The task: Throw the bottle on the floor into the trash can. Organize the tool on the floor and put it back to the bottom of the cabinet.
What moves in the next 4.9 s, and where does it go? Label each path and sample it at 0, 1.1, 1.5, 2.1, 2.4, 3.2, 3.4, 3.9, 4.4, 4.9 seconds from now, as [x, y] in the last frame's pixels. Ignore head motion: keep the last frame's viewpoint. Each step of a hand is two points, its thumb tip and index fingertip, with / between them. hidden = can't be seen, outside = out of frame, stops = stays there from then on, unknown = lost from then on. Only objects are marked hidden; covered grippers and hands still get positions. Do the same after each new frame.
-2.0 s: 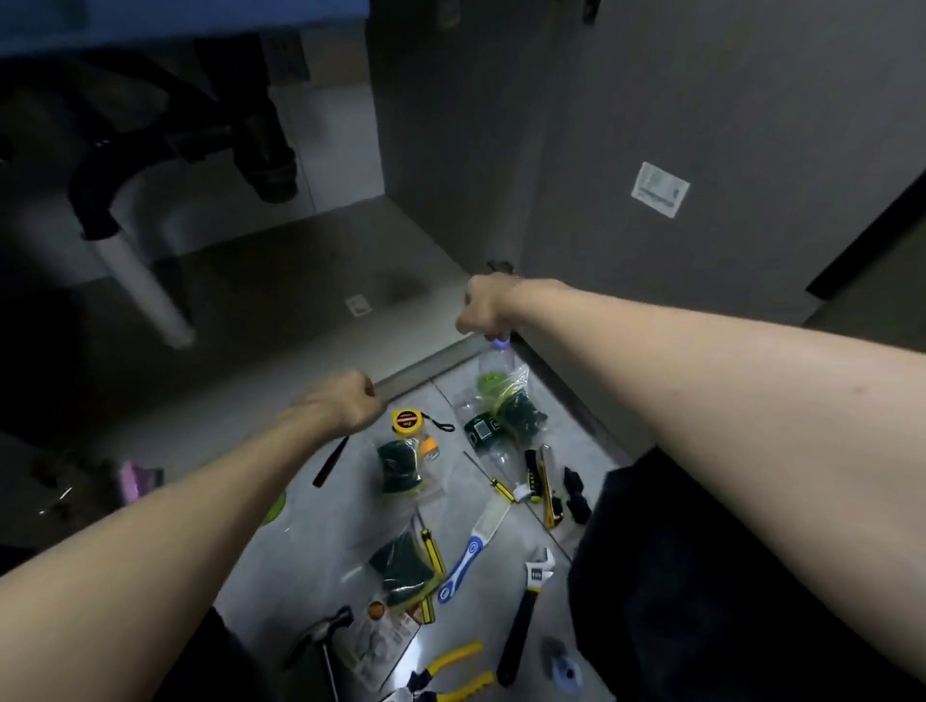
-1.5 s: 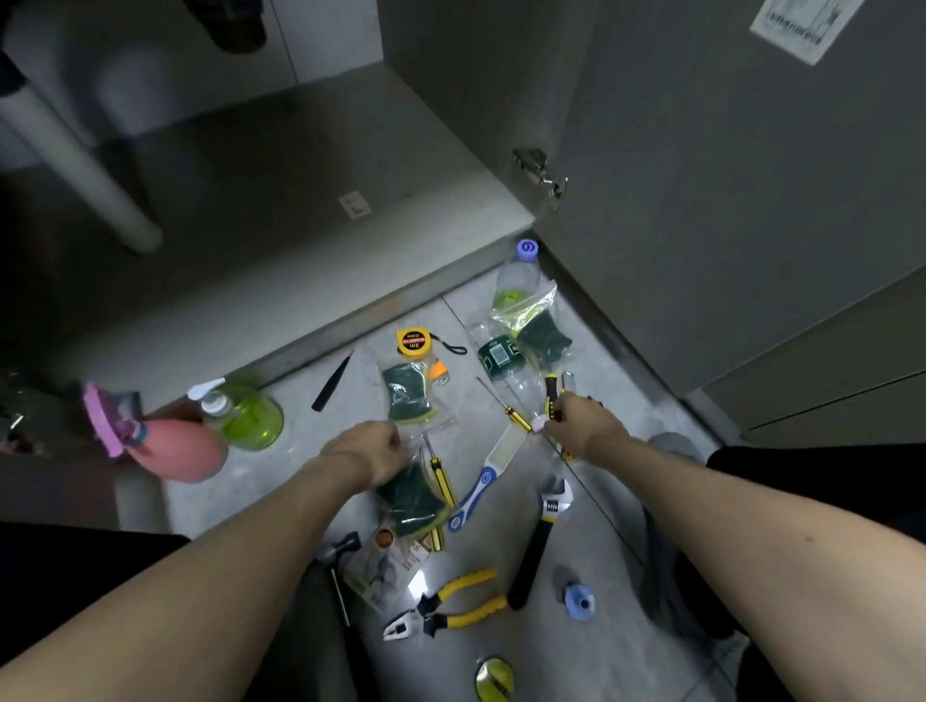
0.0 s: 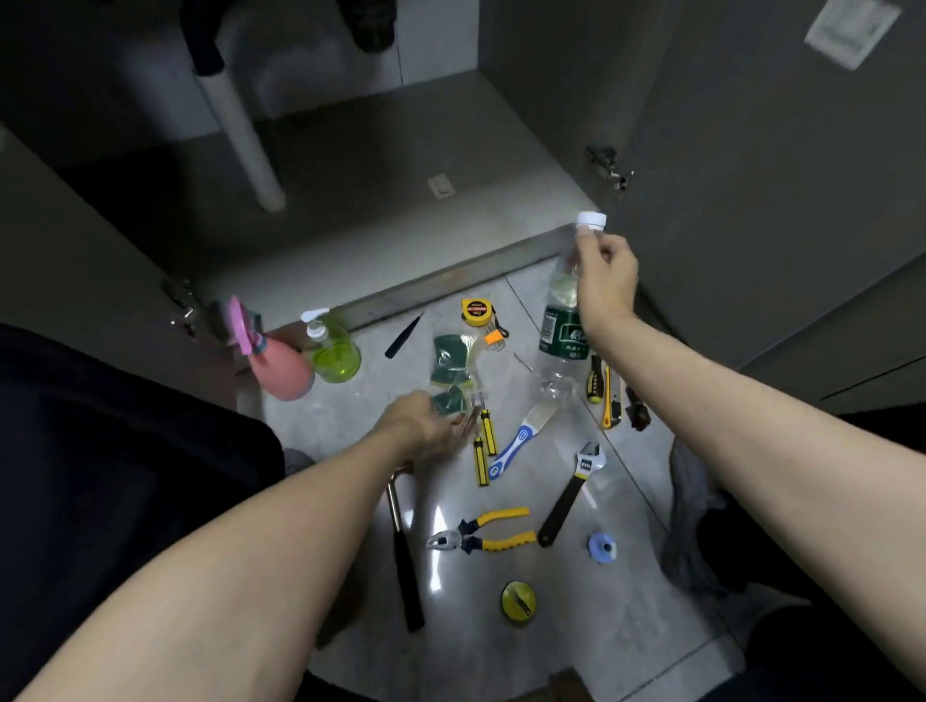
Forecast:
clear water bottle with green label: [569, 316] outside outside outside outside hidden hidden hidden hidden hidden
red and white card package: [451, 431] outside outside outside outside hidden hidden hidden hidden hidden
green sponge in plastic bag: [453, 401] hidden hidden hidden hidden [440, 412] [440, 412] [440, 412] [440, 412] [448, 427]
left hand: [464, 425]/[439, 423] outside outside outside outside [512, 224]/[488, 233] [416, 345]/[405, 347] [453, 528]/[433, 533] [433, 445]/[430, 445] [431, 442]/[433, 413]
right hand: [581, 228]/[579, 243] outside outside outside outside [639, 147]/[635, 151] [526, 306]/[535, 312] [542, 518]/[541, 503] [516, 528]/[515, 515] [505, 429]/[506, 437]

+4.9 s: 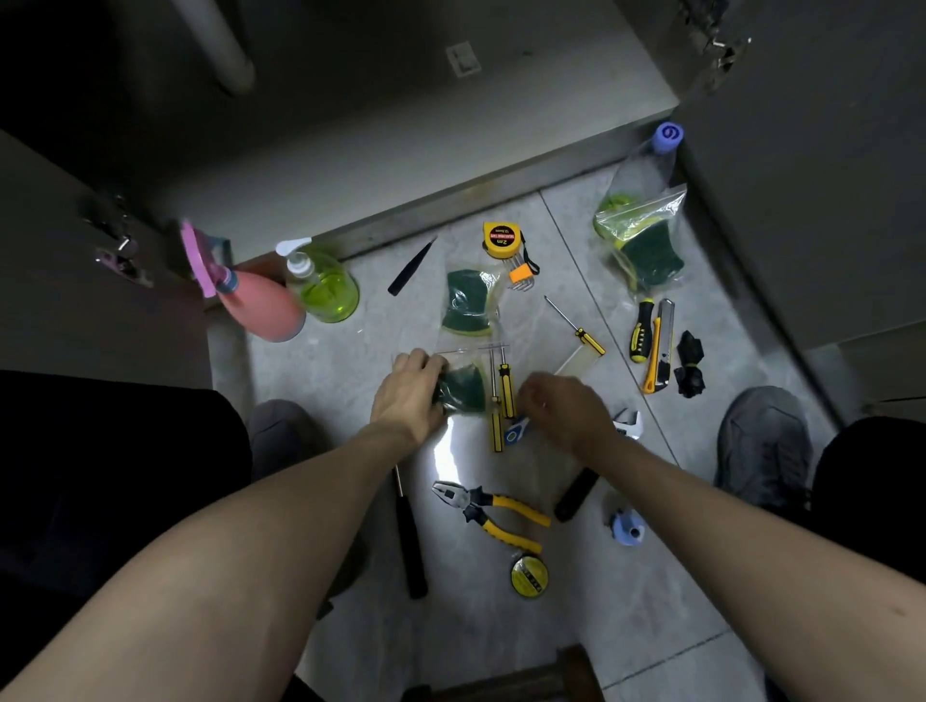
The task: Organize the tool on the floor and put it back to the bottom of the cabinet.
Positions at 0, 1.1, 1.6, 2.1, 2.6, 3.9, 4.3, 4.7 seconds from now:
purple-capped bottle of green liquid: [638, 185] [591, 176] [409, 213] [349, 261] stops
green soap bottle with white pump: [323, 285] [329, 279] [311, 281] [301, 275] [308, 276] [304, 285] stops
green sponge in plastic bag: [460, 388] [462, 430] [462, 430] [462, 430] [462, 430] [462, 430] [462, 430] [455, 432]
green sponge in plastic bag: [650, 252] [650, 252] [650, 252] [650, 252] [650, 252] [594, 252] [589, 238] [484, 286]
black tweezers: [411, 268] [411, 268] [411, 268] hidden hidden [461, 276] [496, 321] hidden
left hand: [440, 405]/[442, 370] [320, 258]/[315, 242] [271, 231]/[267, 254] [267, 229]/[267, 248] [266, 238]/[245, 227] [452, 301]/[453, 284] [467, 339]/[477, 341] [463, 403]/[424, 379]
right hand: [528, 396]/[528, 404] [592, 128]/[609, 106] [379, 157]/[420, 146] [314, 241]/[337, 216] [351, 263]/[364, 225] [594, 267]/[611, 229] [573, 253]/[608, 216] [469, 293]/[502, 263]

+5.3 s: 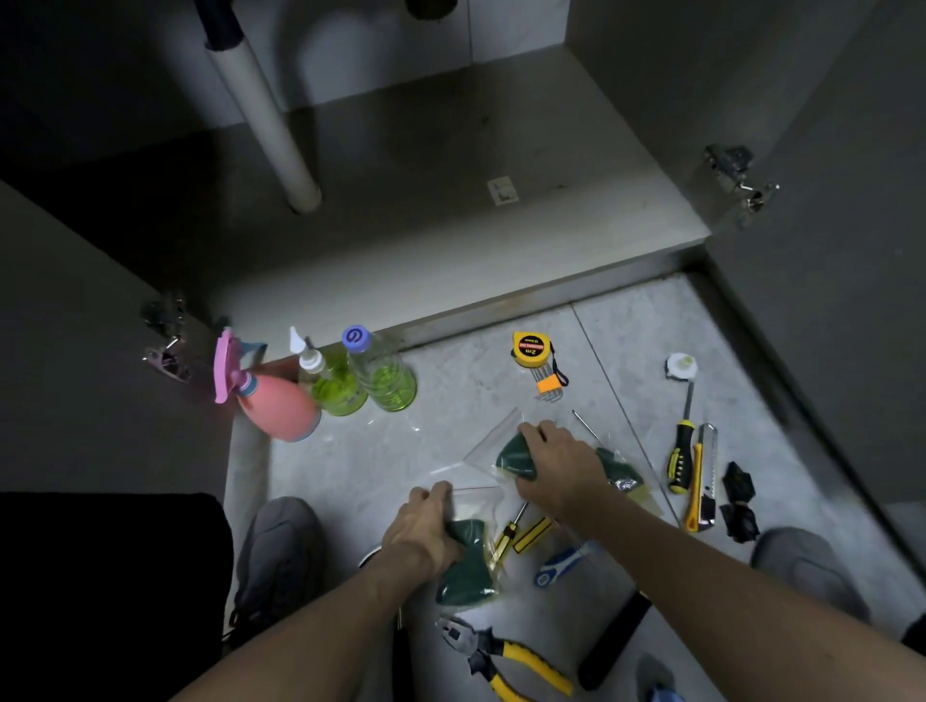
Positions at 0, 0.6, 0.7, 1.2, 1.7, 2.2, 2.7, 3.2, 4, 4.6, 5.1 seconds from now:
green sponge in plastic bag: [467, 562] [479, 512] [478, 462] [461, 383] [461, 381] [457, 377] [452, 383] stops
green sponge in plastic bag: [619, 475] [619, 475] [619, 475] [619, 475] [619, 475] [619, 475] [619, 475] [644, 485] [511, 356] [501, 361] [501, 361]
green sponge in plastic bag: [521, 454] [544, 417] [545, 399] [510, 350] [536, 352] [508, 362] [520, 387] stops
black tweezers: hidden hidden hidden [555, 469] [555, 469] [555, 469] [574, 461] [566, 462] stops
yellow tape measure: [531, 347] [531, 347] [531, 347] [531, 347] [531, 347] [531, 347] [531, 347] [531, 347] [531, 347] [579, 348] [499, 454]
left hand: [463, 549]/[451, 488] [503, 503]/[472, 464] [496, 452]/[469, 417] [467, 406]/[463, 367] [467, 403]/[458, 361] [470, 407]/[461, 366] [562, 475]/[565, 466] [621, 531]/[613, 482] [497, 397]/[498, 360] [421, 488]/[426, 470] [420, 609]/[396, 608]
right hand: [518, 473]/[522, 429] [537, 430]/[553, 392] [533, 412]/[554, 376] [494, 359]/[521, 331] [525, 353]/[551, 342] [505, 367]/[513, 348] [635, 414]/[631, 427] [680, 452]/[665, 455] [616, 365]/[620, 340] [573, 367]/[586, 336] [487, 471]/[490, 430]

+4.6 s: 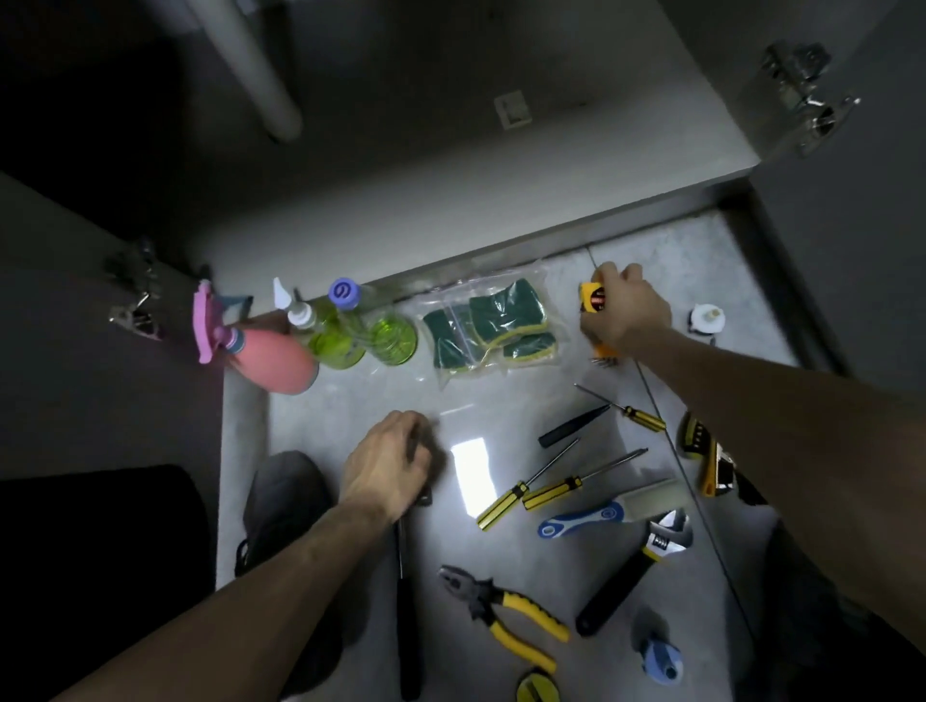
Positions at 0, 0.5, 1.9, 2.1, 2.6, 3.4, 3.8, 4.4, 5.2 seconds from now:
yellow tape measure: [593, 298] [502, 411] stops
claw hammer with black handle: [405, 586] [402, 601] [370, 601] [372, 594] [367, 613] [382, 621] stops
yellow-handled pliers: [502, 611] [502, 611] [467, 614] [429, 598] stops
yellow striped screwdriver: [521, 489] [521, 489] [521, 489] [521, 489] [521, 489] [527, 496] [504, 558] [490, 569] [481, 567]
yellow striped screwdriver: [574, 482] [574, 482] [574, 482] [574, 482] [574, 482] [574, 482] [574, 482] [574, 482] [522, 550]
left hand: [420, 448]/[426, 430] [421, 561]/[397, 559] [391, 613]/[378, 623] [382, 631]/[377, 619] [382, 594]/[379, 587] [521, 516]/[514, 497] [505, 584]/[496, 579] [499, 586]/[486, 602] [487, 585]/[475, 606]
right hand: [585, 319]/[602, 284] [489, 432]/[493, 389] [473, 663]/[500, 620] [424, 628]/[459, 600] [452, 591]/[478, 590] [610, 578]/[652, 582] [635, 576]/[672, 582] [591, 521]/[599, 512] [522, 583]/[522, 540]

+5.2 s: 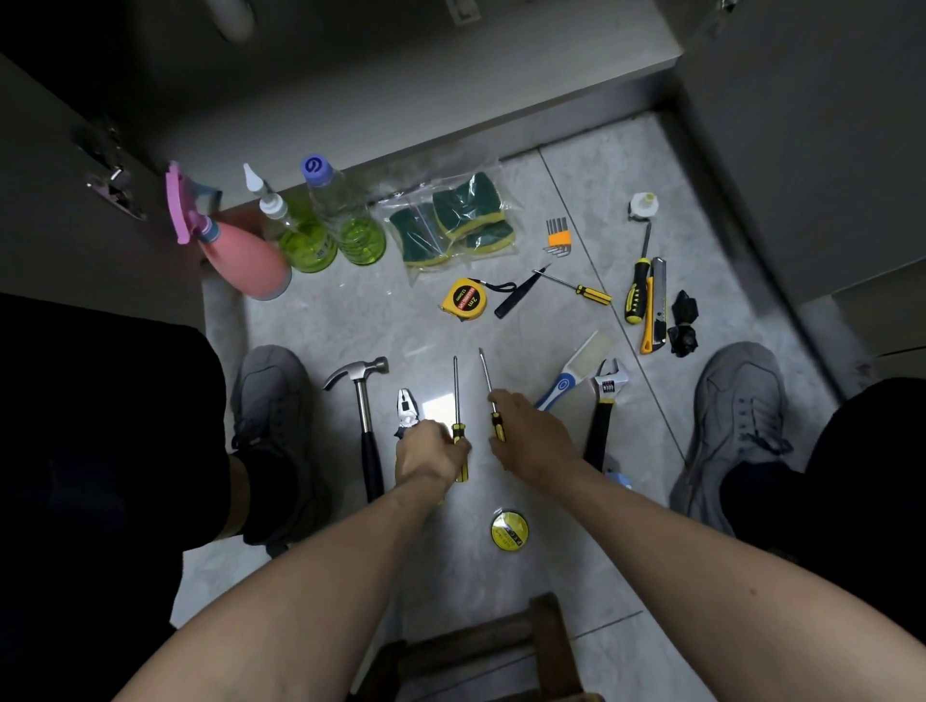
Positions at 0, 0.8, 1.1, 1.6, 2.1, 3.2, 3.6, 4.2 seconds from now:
yellow striped screwdriver: [459, 427] [454, 446] stops
yellow striped screwdriver: [493, 410] [478, 438] stops
small yellow screwdriver: [579, 288] [579, 288] [579, 288] [579, 288] [590, 291] [498, 310] [421, 400] [430, 419]
screwdriver with black grip: [639, 281] [639, 281] [639, 281] [639, 281] [647, 275] [595, 293] [514, 409] [497, 422]
blue and white brush: [569, 378] [569, 378] [566, 379] [575, 323] [580, 311] stops
left hand: [465, 438]/[456, 455] [457, 445]/[449, 459] [468, 417]/[457, 436] [486, 320]/[475, 330] [589, 283]/[592, 271] [506, 316]/[517, 307] [438, 396]/[451, 402] [450, 430]/[459, 442]
right hand: [495, 436]/[493, 402] [499, 413]/[511, 425] [544, 395]/[575, 385] [597, 351]/[591, 331] [639, 298]/[656, 294] [587, 310]/[600, 324] [517, 431]/[533, 440] [494, 444]/[514, 445]

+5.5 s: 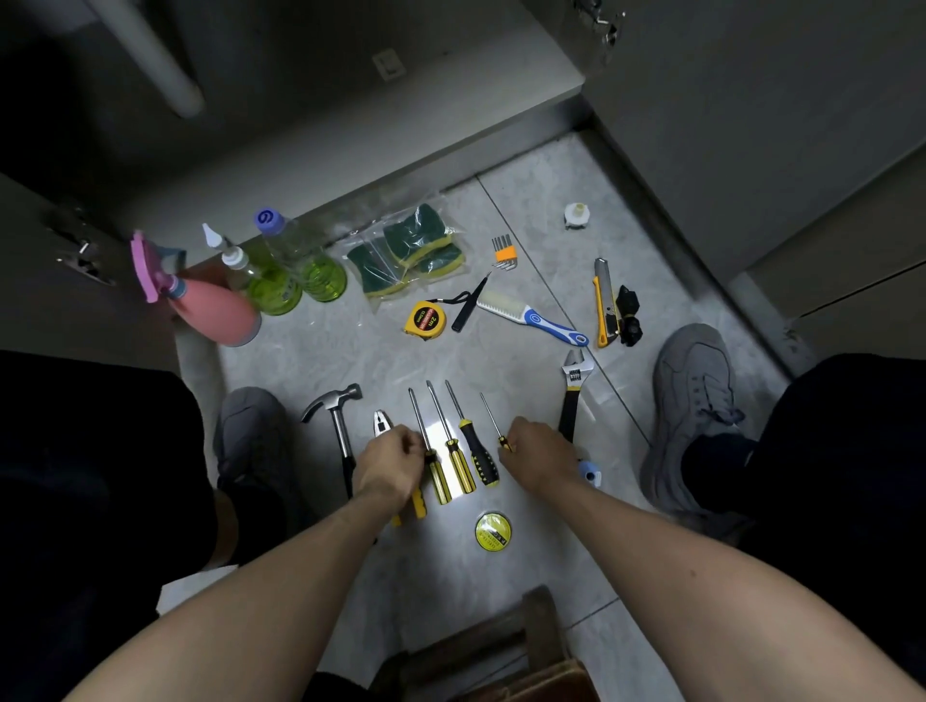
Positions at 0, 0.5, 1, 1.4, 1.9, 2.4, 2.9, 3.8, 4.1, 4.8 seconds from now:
yellow tape measure: [425, 318] [425, 318] [425, 318] [425, 318] [425, 318] [425, 318] [425, 318] [433, 320] [443, 334] [575, 352]
adjustable wrench: [570, 404] [568, 407] [523, 409] [524, 418] stops
blue and white brush: [531, 317] [531, 317] [531, 317] [535, 317] [538, 318] [433, 332] [372, 330] [357, 344] stops
yellow utility knife: [603, 302] [603, 302] [603, 302] [600, 299] [592, 294] [553, 395] [553, 411] stops
hex key set in orange holder: [505, 252] [505, 252] [505, 252] [505, 252] [505, 252] [505, 252] [505, 252] [492, 260] [546, 307] [588, 408]
left hand: [411, 440]/[419, 447] [441, 410]/[452, 416] [452, 389]/[462, 394] [524, 317]/[541, 302] [544, 312]/[547, 298] [436, 344]/[427, 339] [376, 342]/[363, 332] [438, 331]/[435, 295] [456, 354]/[442, 309] [583, 367]/[590, 331]
right hand: [503, 443]/[517, 444] [560, 413]/[584, 401] [518, 412]/[532, 407] [610, 316]/[618, 305] [597, 306]/[611, 299] [560, 401]/[573, 391] [542, 363]/[561, 373] [494, 262]/[506, 263] [546, 308]/[555, 315] [606, 412]/[600, 418]

